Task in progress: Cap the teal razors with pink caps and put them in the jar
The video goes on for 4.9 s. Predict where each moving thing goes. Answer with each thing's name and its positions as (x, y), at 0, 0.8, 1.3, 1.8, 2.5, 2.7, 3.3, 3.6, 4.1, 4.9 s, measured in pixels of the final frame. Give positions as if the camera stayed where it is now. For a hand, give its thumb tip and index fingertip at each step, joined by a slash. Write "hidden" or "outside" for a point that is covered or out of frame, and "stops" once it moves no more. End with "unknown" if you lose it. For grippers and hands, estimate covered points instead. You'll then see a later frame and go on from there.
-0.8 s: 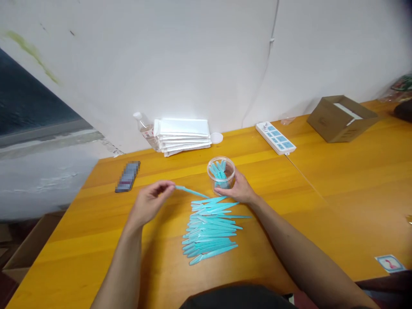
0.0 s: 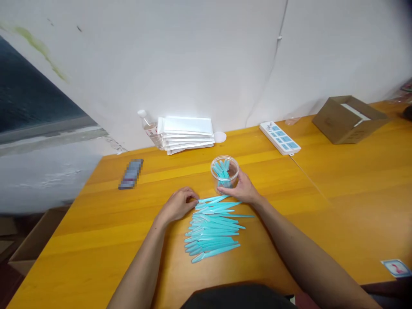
teal razor: hidden hidden hidden hidden hidden hidden (215, 205) (191, 165) hidden hidden
left hand: (199, 200)/(200, 202) (208, 172)/(208, 171) (183, 186)/(183, 185) (203, 183)/(202, 180) (196, 208)/(200, 206) (199, 206)/(202, 207) (193, 204)/(194, 207) (173, 166)/(174, 161) (202, 202)/(204, 199) (204, 185)/(205, 183)

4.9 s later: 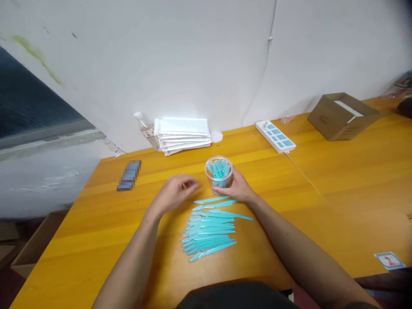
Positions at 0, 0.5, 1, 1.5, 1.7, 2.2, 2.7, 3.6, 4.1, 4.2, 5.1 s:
teal razor: (210, 200) (181, 173) hidden hidden hidden hidden hidden hidden hidden hidden hidden
teal razor: (217, 205) (217, 205) (217, 205) (193, 177) (208, 166) hidden hidden hidden hidden hidden hidden
teal razor: hidden hidden hidden (212, 205) (212, 205) (210, 201) (214, 167) hidden hidden hidden hidden
teal razor: (232, 215) (232, 215) (232, 215) (232, 215) (232, 215) (232, 215) (232, 215) (192, 155) hidden hidden hidden
left hand: (200, 184)/(201, 182) (169, 176)/(169, 170) (206, 197)/(206, 196) (174, 177)/(175, 174) (196, 159)/(197, 156) (199, 206)/(197, 206) (206, 157)/(205, 153) (180, 154)/(181, 149) (201, 211)/(202, 211) (203, 214)/(203, 214) (199, 209)/(198, 207)

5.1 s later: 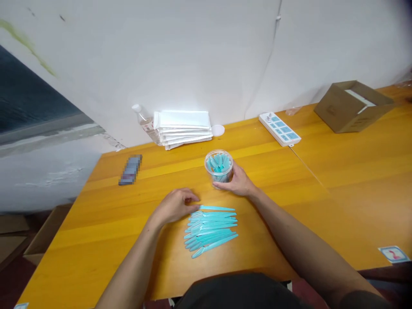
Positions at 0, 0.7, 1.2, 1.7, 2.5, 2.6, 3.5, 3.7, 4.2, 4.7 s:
teal razor: (216, 209) (212, 164) hidden hidden hidden hidden hidden hidden hidden hidden
teal razor: hidden (212, 214) (211, 214) (211, 162) hidden hidden hidden hidden hidden hidden
teal razor: (215, 245) (215, 245) (215, 245) (215, 245) (213, 239) (201, 233) hidden hidden hidden hidden
teal razor: hidden hidden hidden hidden hidden hidden hidden (213, 213) (184, 188) hidden
left hand: (199, 203)/(198, 202) (205, 155)/(208, 151) (199, 216)/(199, 218) (206, 158)/(204, 153) (198, 256)/(201, 257) (190, 244)/(195, 243) (204, 182)/(205, 176) (197, 216)/(198, 216) (161, 182)/(162, 176) (191, 176)/(192, 171)

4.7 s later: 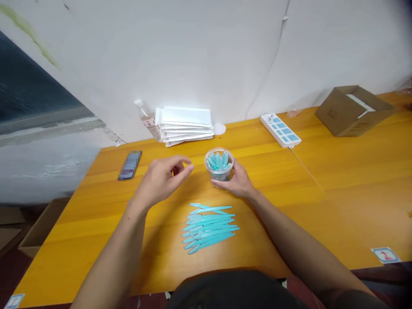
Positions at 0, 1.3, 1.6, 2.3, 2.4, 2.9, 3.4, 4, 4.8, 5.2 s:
teal razor: hidden hidden hidden (213, 217) (213, 217) (211, 213) (202, 203) hidden hidden hidden
teal razor: hidden hidden hidden hidden hidden hidden (213, 216) (213, 216) (200, 151) hidden
left hand: (194, 173)/(195, 168) (195, 209)/(196, 209) (193, 208)/(192, 211) (208, 164)/(210, 161) (198, 179)/(198, 178) (196, 218)/(199, 214) (180, 201)/(183, 200) (200, 184)/(204, 181) (183, 147)/(184, 147) (202, 176)/(203, 174)

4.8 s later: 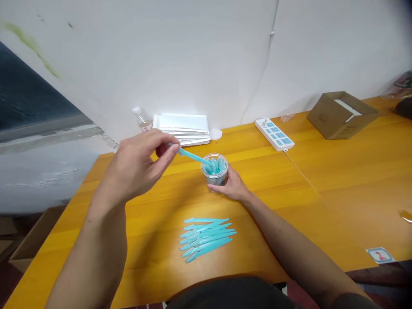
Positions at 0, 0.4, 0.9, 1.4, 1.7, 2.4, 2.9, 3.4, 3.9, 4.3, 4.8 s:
teal razor: (205, 221) (205, 221) (205, 221) (191, 200) (189, 153) hidden hidden hidden hidden hidden hidden
teal razor: hidden hidden hidden hidden (201, 224) (207, 225) (202, 216) (184, 154) hidden hidden hidden
teal razor: hidden hidden hidden hidden hidden hidden (205, 222) (205, 222) (206, 222) (191, 215) hidden
left hand: (177, 152)/(179, 152) (197, 180)/(199, 178) (185, 210)/(185, 212) (177, 202)/(178, 202) (181, 147)/(185, 148) (187, 226)/(188, 230) (189, 221)/(188, 225) (184, 156)/(192, 146) (193, 232)/(194, 231) (176, 210)/(178, 212) (206, 175)/(210, 163)

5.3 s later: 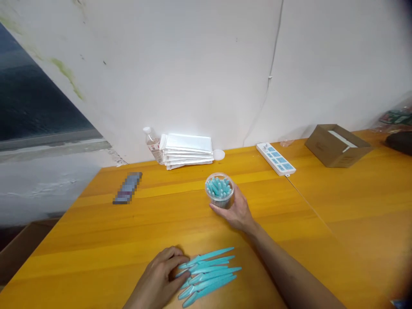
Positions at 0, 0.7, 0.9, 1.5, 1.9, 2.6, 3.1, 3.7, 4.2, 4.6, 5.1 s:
teal razor: (208, 256) (215, 247) (217, 249) (204, 190) hidden hidden hidden hidden hidden hidden hidden
left hand: (188, 273)/(192, 266) (199, 256)/(200, 257) (199, 257)/(199, 264) (171, 189)/(171, 186) (213, 185)/(214, 181) (196, 264)/(197, 269) unknown
right hand: (214, 205)/(223, 181) (211, 213)/(218, 186) stops

